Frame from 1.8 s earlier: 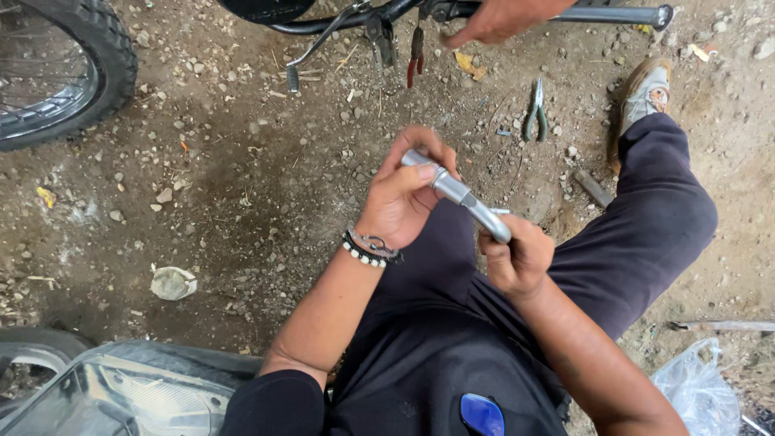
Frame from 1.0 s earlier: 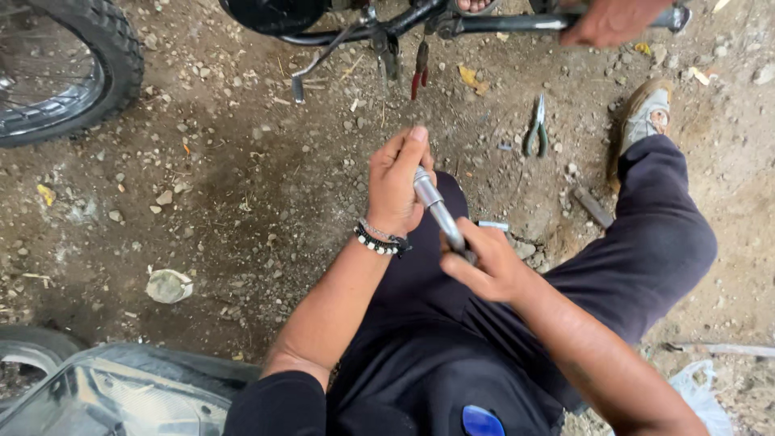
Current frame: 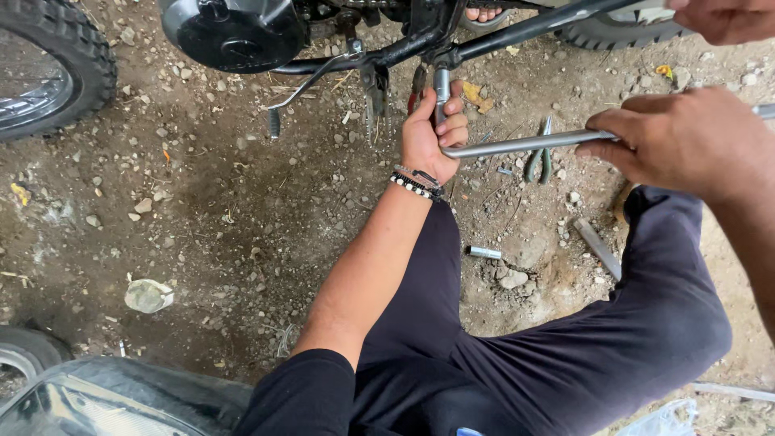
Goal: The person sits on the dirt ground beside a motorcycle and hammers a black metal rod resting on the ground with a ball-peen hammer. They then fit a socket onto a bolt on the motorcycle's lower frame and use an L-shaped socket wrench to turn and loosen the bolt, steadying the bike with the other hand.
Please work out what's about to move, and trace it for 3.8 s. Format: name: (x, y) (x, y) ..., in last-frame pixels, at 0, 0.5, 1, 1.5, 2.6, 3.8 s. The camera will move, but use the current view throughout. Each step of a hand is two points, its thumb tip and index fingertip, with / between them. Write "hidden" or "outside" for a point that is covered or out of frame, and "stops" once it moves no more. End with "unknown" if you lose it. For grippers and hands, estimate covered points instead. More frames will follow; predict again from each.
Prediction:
L-shaped steel socket wrench: (569, 138) (561, 79) (560, 110) (528, 144) (498, 174) (443, 161)
chrome deep socket: (442, 85) (439, 74) (444, 74) (443, 67) (434, 93) (445, 71)
left hand: (429, 87)/(459, 85) (426, 74)/(452, 72) (431, 63)/(453, 72) (438, 62)/(454, 78) (420, 88)/(444, 102) (438, 64)/(452, 84)
right hand: (591, 154)/(602, 127) (587, 94)/(587, 66) (589, 129)/(588, 106) (549, 162)/(560, 156) (519, 184)/(530, 178) (455, 178)/(445, 187)

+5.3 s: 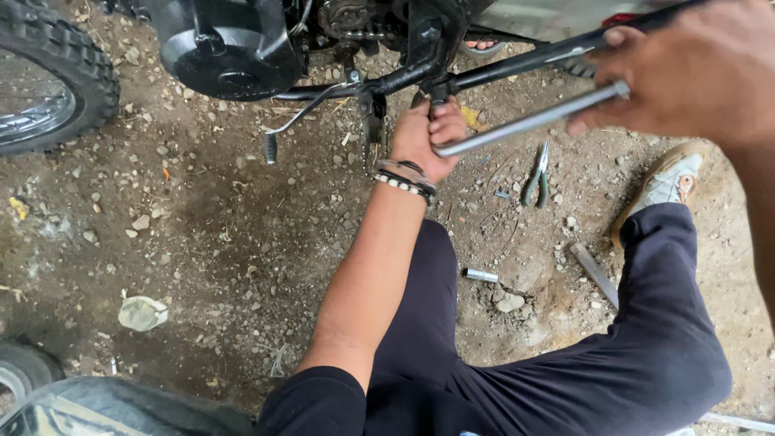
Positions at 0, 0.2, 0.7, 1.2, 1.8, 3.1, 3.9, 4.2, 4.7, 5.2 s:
L-shaped steel socket wrench: (557, 114) (525, 173) (489, 209) (557, 133) (523, 165) (536, 120) (518, 188) (545, 136) (535, 122) (445, 194)
chrome deep socket: (438, 96) (442, 97) (440, 125) (439, 100) (441, 95) (438, 93) (437, 110) (433, 104) (437, 95) (440, 101)
left hand: (431, 99)/(441, 104) (435, 90)/(450, 106) (429, 115)/(450, 130) (431, 103)/(442, 105) (433, 92)/(450, 106) (433, 95)/(444, 97) (423, 106)/(445, 118) (422, 102)/(441, 107) (434, 94)/(447, 99) (428, 96)/(444, 115)
right hand: (576, 132)/(618, 91) (529, 192)/(541, 181) (506, 220)/(513, 217) (573, 159)/(634, 127) (533, 181)/(544, 172) (568, 132)/(643, 89) (522, 199)/(549, 192) (568, 158)/(638, 126) (579, 137)/(648, 93) (452, 207)/(448, 214)

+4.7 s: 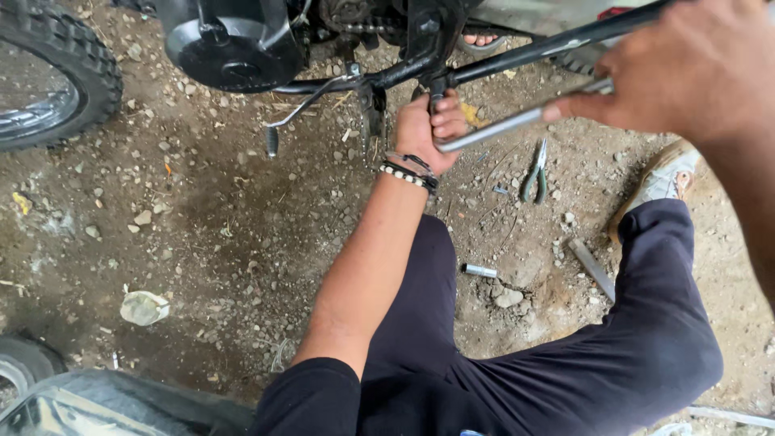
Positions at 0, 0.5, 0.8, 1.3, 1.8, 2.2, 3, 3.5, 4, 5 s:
L-shaped steel socket wrench: (533, 116) (444, 188) (524, 171) (541, 111) (503, 192) (554, 143) (429, 183) (523, 171) (543, 114) (523, 177)
chrome deep socket: (437, 91) (440, 97) (439, 99) (440, 105) (442, 110) (438, 98) (439, 94) (434, 102) (437, 92) (438, 103)
left hand: (434, 90)/(446, 94) (428, 91)/(444, 110) (428, 100)/(447, 108) (441, 86)/(446, 91) (433, 104)/(454, 118) (429, 94)/(448, 102) (434, 81)/(446, 100) (427, 97)/(443, 102) (436, 98)/(445, 95) (429, 101)/(448, 107)
right hand: (576, 131)/(644, 87) (452, 202)/(447, 210) (535, 188)/(564, 179) (567, 133)/(599, 123) (516, 205)/(536, 198) (558, 164)/(614, 149) (432, 203)/(425, 216) (528, 185)/(565, 179) (527, 141)/(627, 106) (529, 194)/(565, 184)

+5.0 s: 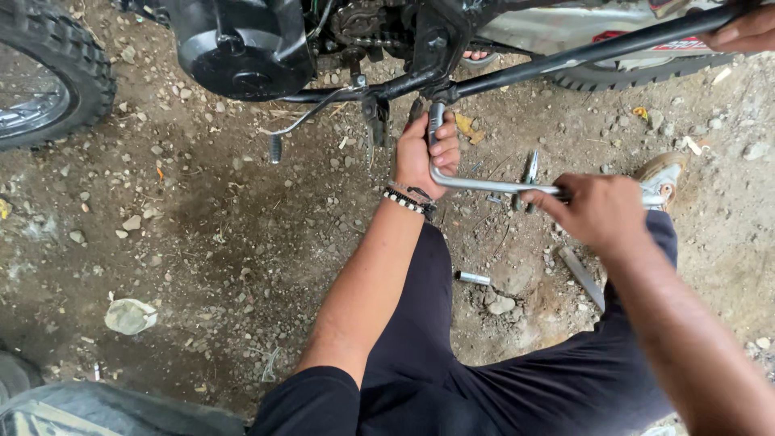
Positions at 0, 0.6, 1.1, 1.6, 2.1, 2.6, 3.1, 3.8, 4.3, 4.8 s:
L-shaped steel socket wrench: (518, 188) (530, 130) (449, 209) (538, 154) (472, 189) (490, 197) (503, 174) (506, 183) (428, 198) (506, 192)
chrome deep socket: (436, 115) (436, 100) (436, 126) (434, 106) (439, 104) (434, 114) (438, 104) (437, 106) (430, 98) (432, 117)
left hand: (427, 112)/(446, 119) (436, 103)/(445, 102) (423, 116)/(443, 130) (428, 109)/(441, 106) (433, 97)/(449, 109) (424, 111)/(444, 118) (431, 104)/(449, 109) (428, 104)/(445, 108) (431, 87)/(437, 115) (420, 114)/(441, 124)
right hand: (524, 204)/(558, 195) (562, 139)/(632, 107) (459, 221)/(453, 231) (539, 172)/(602, 163) (477, 193)/(479, 205) (497, 207)/(516, 208) (510, 179)/(521, 178) (516, 196)/(553, 202) (432, 196)/(426, 208) (509, 203)/(538, 195)

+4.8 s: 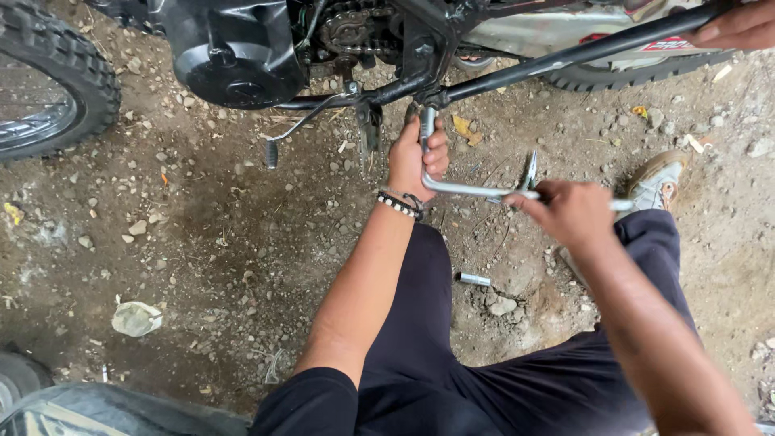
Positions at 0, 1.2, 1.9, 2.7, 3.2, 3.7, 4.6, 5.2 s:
L-shaped steel socket wrench: (503, 194) (436, 189) (530, 144) (492, 206) (535, 147) (492, 181) (460, 191) (431, 203)
chrome deep socket: (427, 121) (435, 109) (429, 108) (435, 122) (431, 111) (435, 107) (443, 116) (433, 116)
left hand: (416, 118)/(437, 128) (422, 101)/(443, 124) (425, 115)/(434, 110) (422, 116)/(446, 129) (425, 107)/(440, 111) (425, 98)/(445, 106) (460, 138)/(470, 152) (430, 131)/(447, 154)
right hand: (506, 205)/(536, 197) (446, 207)/(439, 218) (538, 165)/(598, 141) (504, 216)/(518, 210) (537, 160)/(598, 138) (505, 184)/(514, 193) (438, 210)/(437, 202) (466, 151)/(435, 157)

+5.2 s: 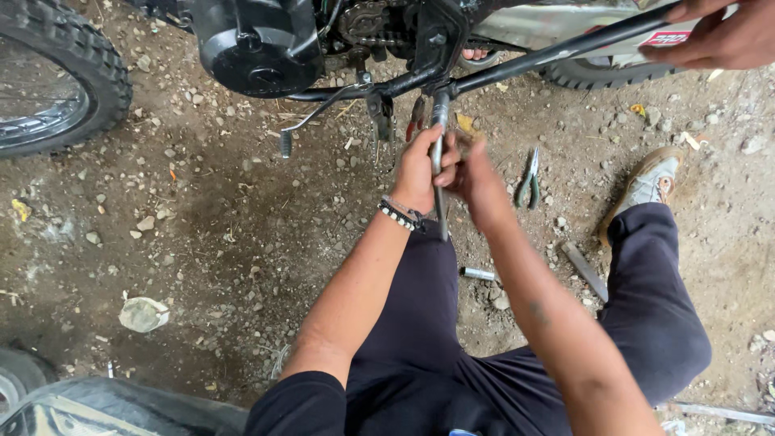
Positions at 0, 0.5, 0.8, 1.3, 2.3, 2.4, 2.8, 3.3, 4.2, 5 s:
L-shaped steel socket wrench: (438, 194) (494, 294) (548, 352) (558, 386) (466, 256) (458, 252) (432, 248) (434, 208) (433, 218) (453, 242)
chrome deep socket: (441, 108) (461, 261) (541, 272) (485, 244) (424, 117) (431, 112) (440, 109) (442, 88) (439, 98) (442, 107)
left hand: (438, 123)/(454, 145) (455, 184)/(451, 213) (525, 220)/(512, 243) (478, 210)/(478, 228) (430, 126)/(450, 132) (432, 120)/(455, 124) (432, 116)/(464, 125) (434, 90)/(459, 90) (430, 124)/(439, 136) (463, 145)/(466, 155)
right hand: (472, 143)/(441, 150) (480, 297)/(498, 296) (534, 381)/(551, 407) outside (463, 312)/(478, 271) (462, 319)/(458, 269) (430, 298)/(413, 279) (447, 252)/(414, 241) (335, 318)/(358, 309) (446, 321)/(474, 342)

